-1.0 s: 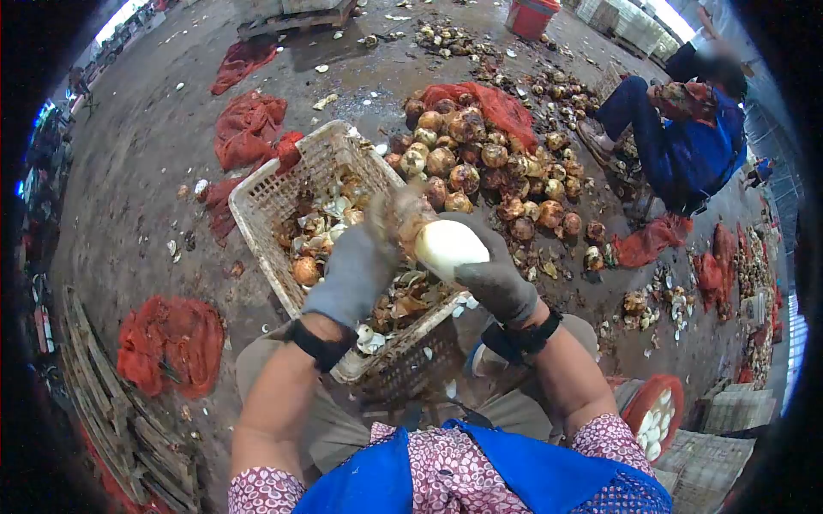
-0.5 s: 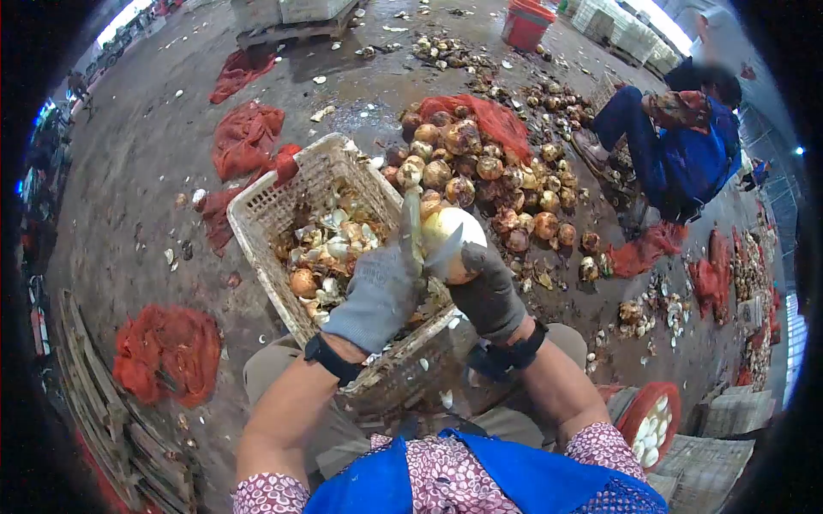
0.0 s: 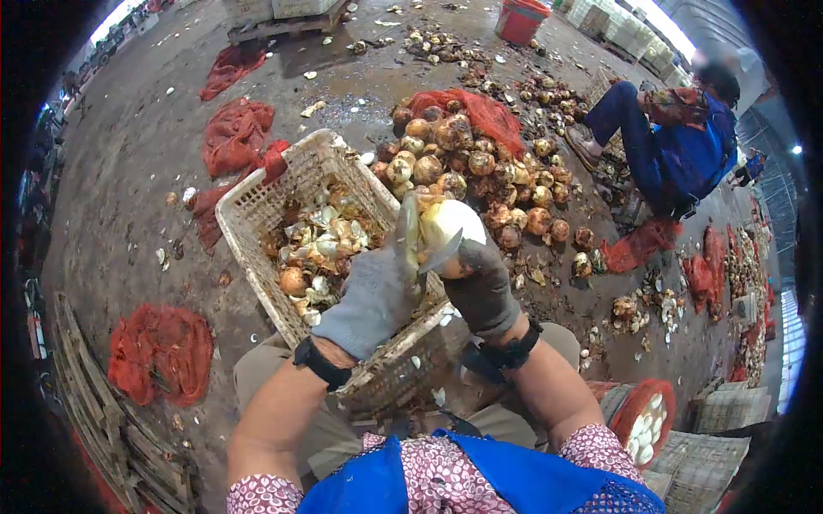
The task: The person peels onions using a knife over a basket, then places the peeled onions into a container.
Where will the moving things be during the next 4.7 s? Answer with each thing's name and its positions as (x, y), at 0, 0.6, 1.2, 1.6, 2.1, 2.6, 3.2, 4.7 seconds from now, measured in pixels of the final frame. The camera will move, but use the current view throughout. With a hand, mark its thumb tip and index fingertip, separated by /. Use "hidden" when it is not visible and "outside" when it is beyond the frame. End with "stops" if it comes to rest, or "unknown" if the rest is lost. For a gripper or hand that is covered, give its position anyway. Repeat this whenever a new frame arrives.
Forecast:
large white onion: (453, 235) (460, 248) (453, 237) (440, 270) (443, 273) (453, 238) (479, 249) (472, 231)
small peeling knife: (440, 254) (350, 195) (420, 248) (395, 260) (384, 245) (380, 216) (374, 211) (432, 252)
left hand: (411, 260)/(406, 216) (370, 202)/(389, 193) (392, 268)/(389, 234) (405, 286)/(412, 295) (423, 268)/(416, 230) (404, 236)/(407, 214) (397, 228)/(387, 207) (412, 269)/(415, 250)
right hand: (465, 243)/(441, 208) (495, 257)/(449, 208) (467, 243)/(453, 196) (457, 280)/(435, 225) (457, 289)/(431, 207) (484, 222)/(447, 202) (503, 250)/(471, 205) (469, 241)/(485, 180)

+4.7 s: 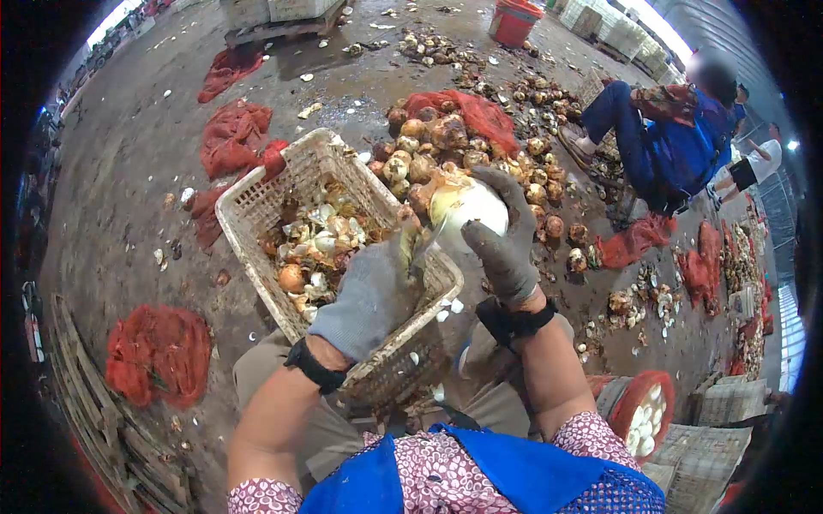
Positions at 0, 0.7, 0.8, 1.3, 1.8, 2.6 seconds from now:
large white onion: (468, 216) (462, 241) (448, 246) (434, 258) (424, 246) (432, 258)
small peeling knife: (430, 239) (376, 234) (368, 227) (369, 221) (346, 203) hidden
left hand: (411, 256)/(413, 237) (407, 256)/(409, 237) (399, 241)/(393, 210) (395, 236)/(407, 221) (383, 224)/(394, 216) (413, 269)/(425, 225)
right hand: (466, 225)/(480, 169) (471, 239)/(454, 205) (456, 242)/(442, 203) (442, 243)/(419, 204) (437, 225)/(423, 227) (423, 270)/(421, 245)

